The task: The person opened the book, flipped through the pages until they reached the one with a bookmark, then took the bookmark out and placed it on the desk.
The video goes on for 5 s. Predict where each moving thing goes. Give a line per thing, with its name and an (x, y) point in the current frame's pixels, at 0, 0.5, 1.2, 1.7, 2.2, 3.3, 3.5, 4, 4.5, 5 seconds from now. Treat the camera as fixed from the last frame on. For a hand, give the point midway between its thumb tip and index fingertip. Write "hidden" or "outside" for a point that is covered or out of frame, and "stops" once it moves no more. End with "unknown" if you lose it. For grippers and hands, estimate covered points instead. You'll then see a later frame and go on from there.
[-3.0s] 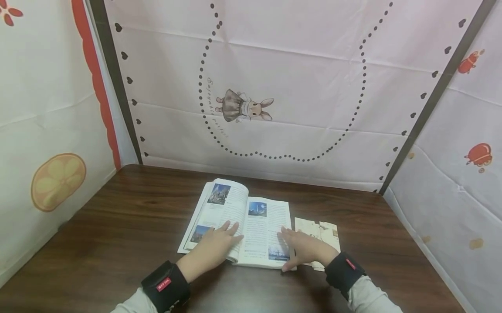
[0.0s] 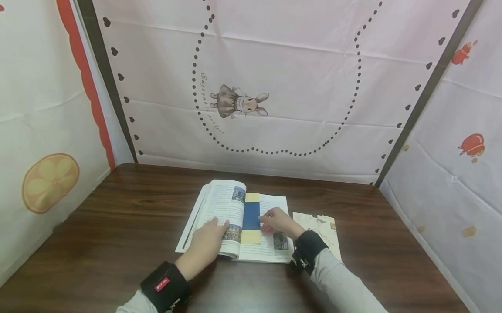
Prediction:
blue and yellow bookmark: (251, 217) (255, 217) (336, 232) (340, 237) stops
left hand: (218, 226) (218, 227) (218, 227) (218, 227) (217, 228) (235, 236) (238, 239) (226, 228) (219, 218) (226, 237)
right hand: (251, 220) (254, 221) (334, 236) (333, 239) (273, 247) (273, 234) (267, 225) (263, 226) (267, 248) (268, 248)

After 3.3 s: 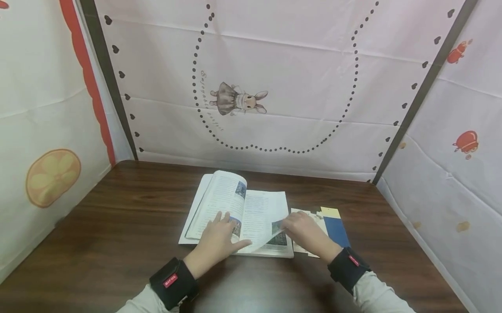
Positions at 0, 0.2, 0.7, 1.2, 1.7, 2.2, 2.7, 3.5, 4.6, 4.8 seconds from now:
left hand: (233, 231) (236, 234) (224, 223) (218, 213) (225, 232) (229, 236) (233, 234) (225, 208) (229, 230) (233, 231)
right hand: (271, 229) (265, 220) (261, 221) (265, 243) (266, 243) (265, 227) (250, 217) (267, 245) (271, 241) (269, 238)

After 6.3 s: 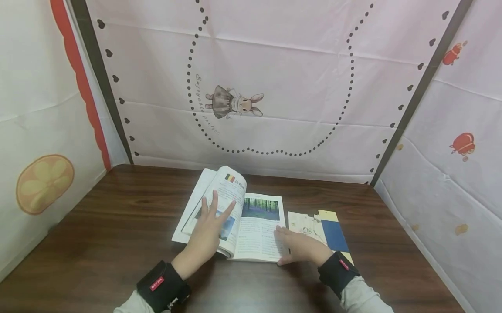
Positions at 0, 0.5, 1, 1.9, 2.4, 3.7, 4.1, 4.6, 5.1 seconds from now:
left hand: (214, 215) (219, 226) (222, 239) (229, 230) (216, 209) (230, 236) (232, 244) (228, 231) (219, 207)
right hand: (266, 245) (267, 247) (268, 237) (253, 212) (263, 244) (267, 232) (255, 222) (257, 221) (263, 242)

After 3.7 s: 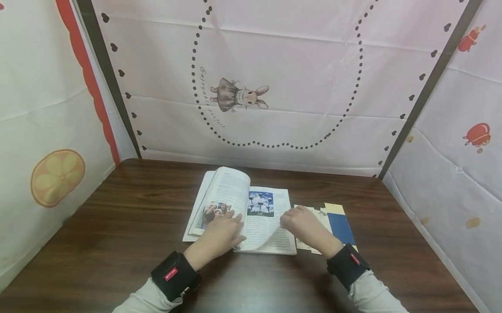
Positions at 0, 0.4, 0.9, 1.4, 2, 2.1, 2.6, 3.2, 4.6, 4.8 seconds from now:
cream bookmark with patterned ends: hidden (254, 224) (254, 224) (254, 224) (254, 224) (254, 224) (242, 210) (247, 210) (326, 223) (342, 227)
left hand: (236, 229) (239, 237) (234, 224) (225, 201) (227, 216) (227, 215) (227, 217) (228, 218) (234, 223) (233, 224)
right hand: (273, 226) (261, 215) (263, 215) (269, 235) (260, 234) (258, 229) (250, 216) (250, 215) (327, 225) (340, 231)

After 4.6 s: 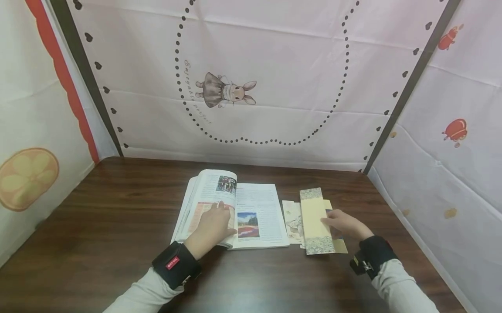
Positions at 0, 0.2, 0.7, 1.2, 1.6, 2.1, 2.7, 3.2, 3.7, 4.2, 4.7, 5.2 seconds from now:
cream bookmark with patterned ends: (315, 220) (330, 223) (329, 225) (328, 221) stops
left hand: (223, 222) (222, 223) (224, 223) (226, 224) (226, 224) (233, 226) (223, 217) (205, 204) (217, 232) (231, 234) (226, 227) (205, 197)
right hand: (315, 221) (327, 226) (329, 226) (271, 230) (262, 239) (257, 218) (256, 222) (260, 241) (261, 238) (261, 217) (253, 202) (259, 238)

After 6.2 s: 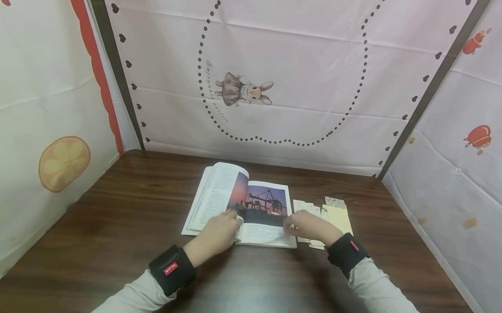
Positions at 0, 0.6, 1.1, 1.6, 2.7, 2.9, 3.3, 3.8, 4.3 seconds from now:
left hand: (228, 226) (235, 228) (226, 196) (231, 229) (238, 231) (235, 227) (227, 195) (232, 224) (232, 220)
right hand: (274, 231) (257, 208) (271, 231) (271, 236) (262, 212) (261, 205) (267, 229) (267, 232) (272, 234)

